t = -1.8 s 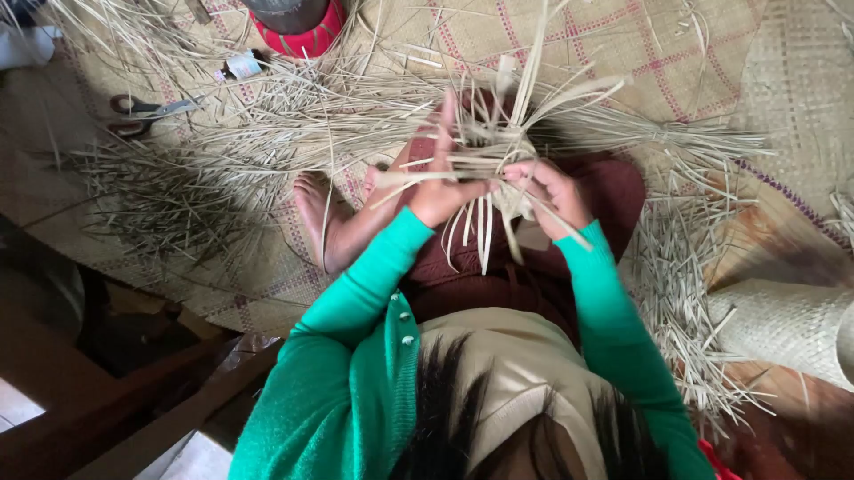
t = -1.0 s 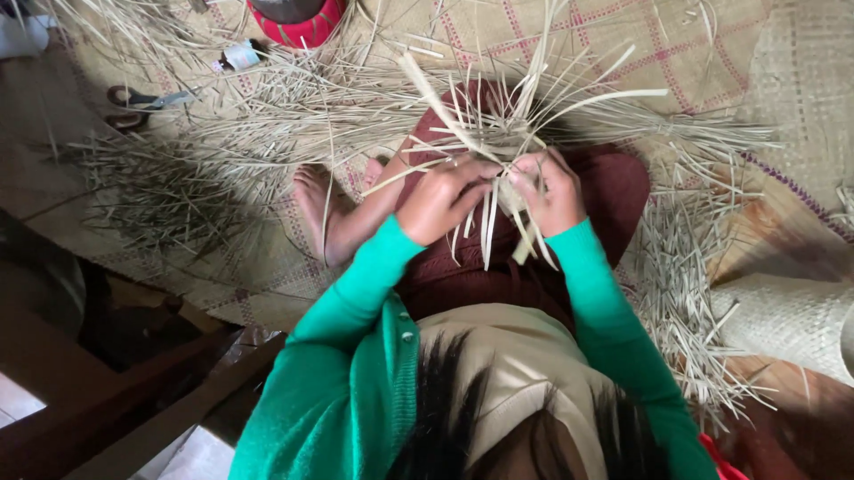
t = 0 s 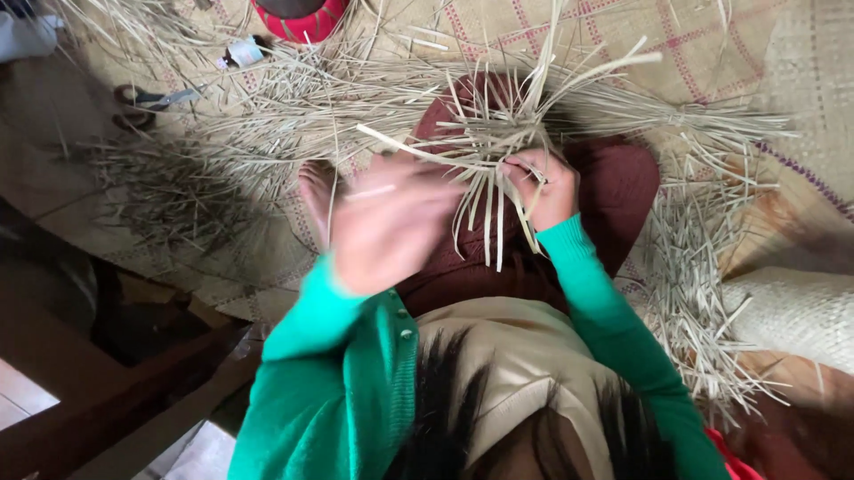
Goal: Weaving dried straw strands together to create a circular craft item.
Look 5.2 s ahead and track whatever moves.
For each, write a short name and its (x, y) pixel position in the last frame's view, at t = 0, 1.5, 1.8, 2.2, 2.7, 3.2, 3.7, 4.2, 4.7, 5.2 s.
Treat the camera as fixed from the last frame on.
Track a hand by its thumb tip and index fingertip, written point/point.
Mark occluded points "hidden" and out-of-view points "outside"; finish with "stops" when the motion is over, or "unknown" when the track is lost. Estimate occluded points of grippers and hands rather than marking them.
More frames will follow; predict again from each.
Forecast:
partly woven straw basket: (510, 149) (523, 158) (523, 147) (514, 139) (526, 137) (525, 145) (525, 147) (516, 147) (523, 145) (527, 148)
left hand: (416, 193)/(405, 171) (479, 172)/(483, 170) (482, 162)/(487, 160) (477, 169)/(482, 166) (483, 173)/(486, 167) (491, 169)/(494, 165) (496, 176)/(490, 170) (490, 180)/(492, 173) (486, 169)/(489, 175) (498, 172)/(491, 177)
right hand: (501, 168)/(507, 164) (483, 194)/(532, 131) (487, 183)/(536, 119) (510, 170)/(543, 137) (497, 179)/(492, 180) (507, 197)/(503, 195) (512, 195)/(510, 191) (525, 158)/(514, 153) (506, 181)/(506, 179) (506, 195)/(517, 196)

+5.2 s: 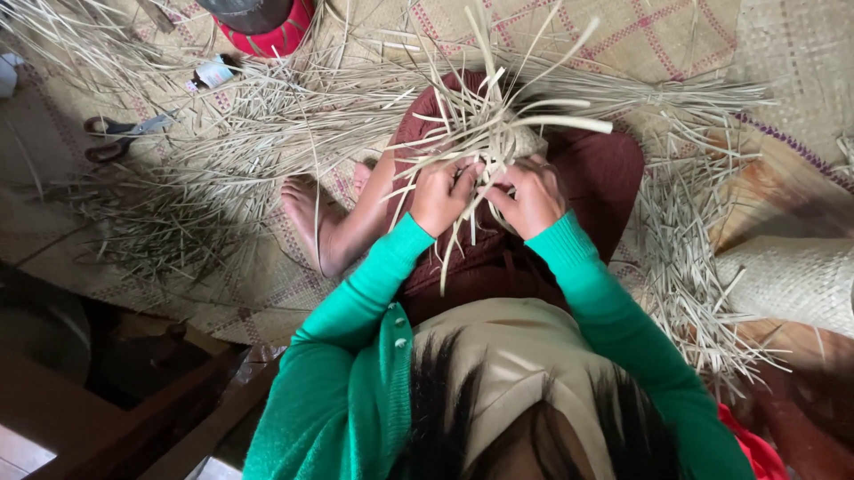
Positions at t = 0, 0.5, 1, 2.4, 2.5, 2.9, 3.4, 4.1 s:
partly woven straw basket: (504, 140) (499, 140) (496, 143) (500, 158) (500, 160) (494, 154) (495, 152) (491, 144)
right hand: (489, 189)/(500, 189) (509, 160)/(507, 166) (492, 171)/(496, 167) (524, 141)/(507, 141) (533, 136)/(510, 142) (494, 183)/(500, 167) (493, 170)/(503, 166) (492, 171)/(487, 166)

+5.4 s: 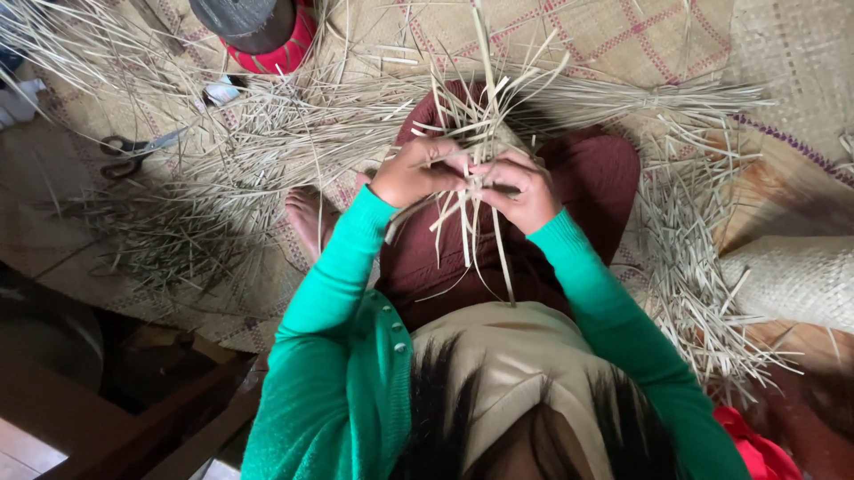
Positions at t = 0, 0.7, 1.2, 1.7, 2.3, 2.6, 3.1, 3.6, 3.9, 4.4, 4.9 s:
partly woven straw basket: (494, 151) (506, 160) (502, 149) (496, 142) (497, 139) (500, 138) (505, 140) (510, 144) (511, 144) (512, 147) (506, 142)
left hand: (464, 188)/(466, 173) (452, 178)/(472, 170) (452, 173)/(453, 156) (454, 164)/(444, 163) (450, 171)/(454, 168) (460, 174)/(463, 176) (470, 182)/(468, 178) (466, 181)/(462, 182) (468, 183)/(465, 180) (475, 178)/(458, 184) (477, 184)/(470, 179)
right hand: (475, 192)/(478, 179) (479, 198)/(515, 137) (480, 185)/(511, 128) (475, 178)/(505, 122) (485, 174)/(518, 119) (482, 167)/(482, 163) (482, 178)/(485, 171) (472, 200)/(468, 198) (477, 201)/(472, 198) (480, 205)/(477, 199) (479, 189)/(488, 207)

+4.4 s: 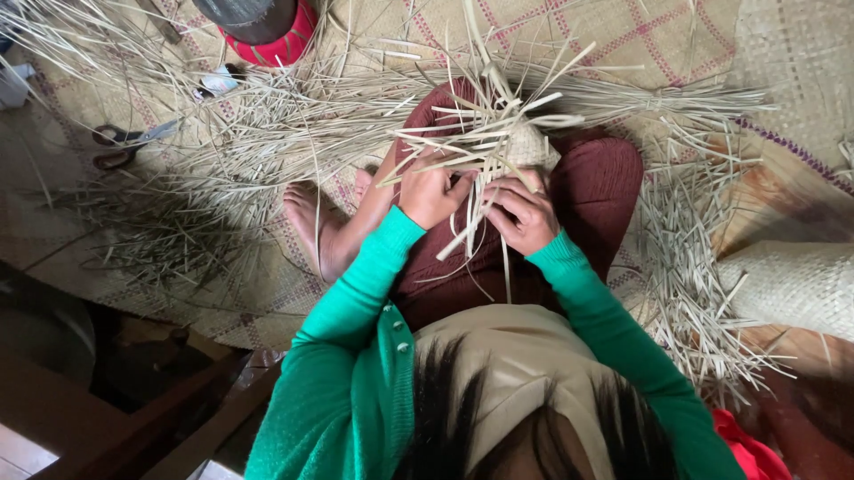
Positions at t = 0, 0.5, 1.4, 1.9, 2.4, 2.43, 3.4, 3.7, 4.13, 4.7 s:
partly woven straw basket: (515, 147) (508, 141) (500, 136) (504, 137) (505, 140) (507, 140) (510, 138) (502, 159) (491, 153) (497, 138)
left hand: (476, 177)/(459, 183) (478, 183)/(471, 178) (476, 181)/(478, 169) (470, 182)/(467, 178) (467, 180)/(459, 176) (467, 179)/(459, 176) (479, 175)/(473, 176) (477, 172)/(476, 169) stops
right hand: (481, 205)/(478, 199) (480, 189)/(488, 207) (487, 183)/(494, 180) (485, 188)/(487, 183) (492, 188)/(492, 182) (492, 188)/(492, 182) (489, 171)/(494, 166) (516, 142)/(508, 135) (484, 166)/(491, 151) (478, 187)/(479, 186)

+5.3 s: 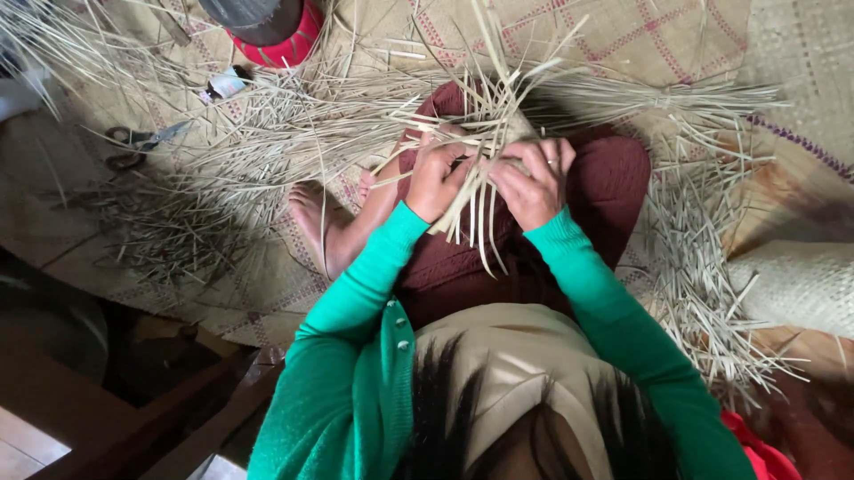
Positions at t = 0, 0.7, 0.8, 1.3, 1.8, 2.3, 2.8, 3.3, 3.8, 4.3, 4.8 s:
left hand: (476, 161)/(472, 161) (480, 166)/(481, 169) (480, 162)/(479, 166) (475, 162)/(473, 170) (488, 171)/(473, 180) (485, 171)/(473, 181) (485, 166)/(483, 169) (493, 175)/(502, 169) (485, 148)/(479, 154) (452, 163)/(462, 155) (445, 197)/(456, 200)
right hand: (487, 167)/(490, 170) (498, 151)/(502, 145) (496, 157)/(504, 154) (487, 181)/(486, 169) (495, 152)/(498, 151) (495, 157)/(503, 153) (500, 168)/(498, 169) (502, 169)/(504, 156) (488, 178)/(493, 167) stops

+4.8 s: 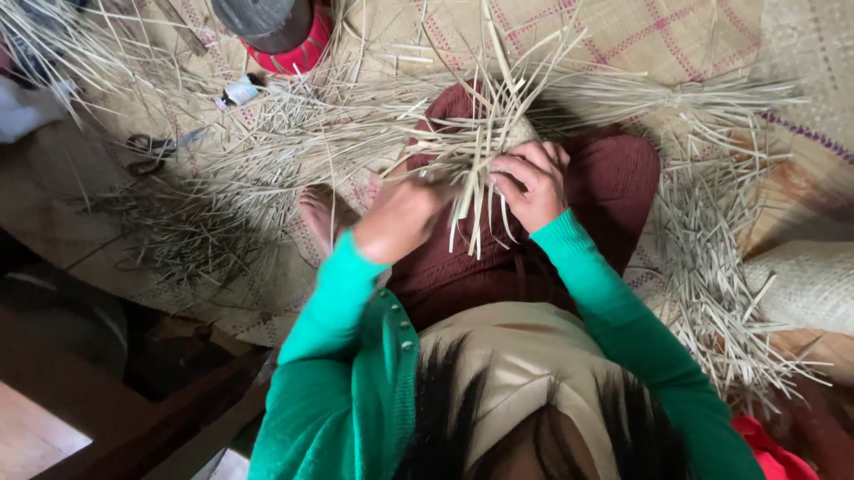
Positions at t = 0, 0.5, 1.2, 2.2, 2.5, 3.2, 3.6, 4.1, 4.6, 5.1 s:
partly woven straw basket: (504, 144) (508, 145) (509, 140) (507, 141) (514, 150) (528, 144) (524, 127) (506, 107) (526, 124) (533, 119)
left hand: (443, 196)/(455, 199) (457, 155)/(463, 134) (482, 164)/(484, 153) (475, 159)/(477, 152) (478, 163)/(479, 154) (497, 162)/(501, 165) (487, 145)/(482, 150) (487, 148)/(485, 148) (497, 151)/(499, 152) (510, 152)/(508, 159)
right hand: (489, 173)/(491, 164) (493, 174)/(491, 161) (493, 176)/(490, 165) (490, 179)/(494, 168) (493, 176)/(532, 152) (547, 140)/(539, 135) (542, 138)/(558, 117) (487, 156)/(491, 129) (504, 164)/(498, 163) (525, 142)/(520, 141)

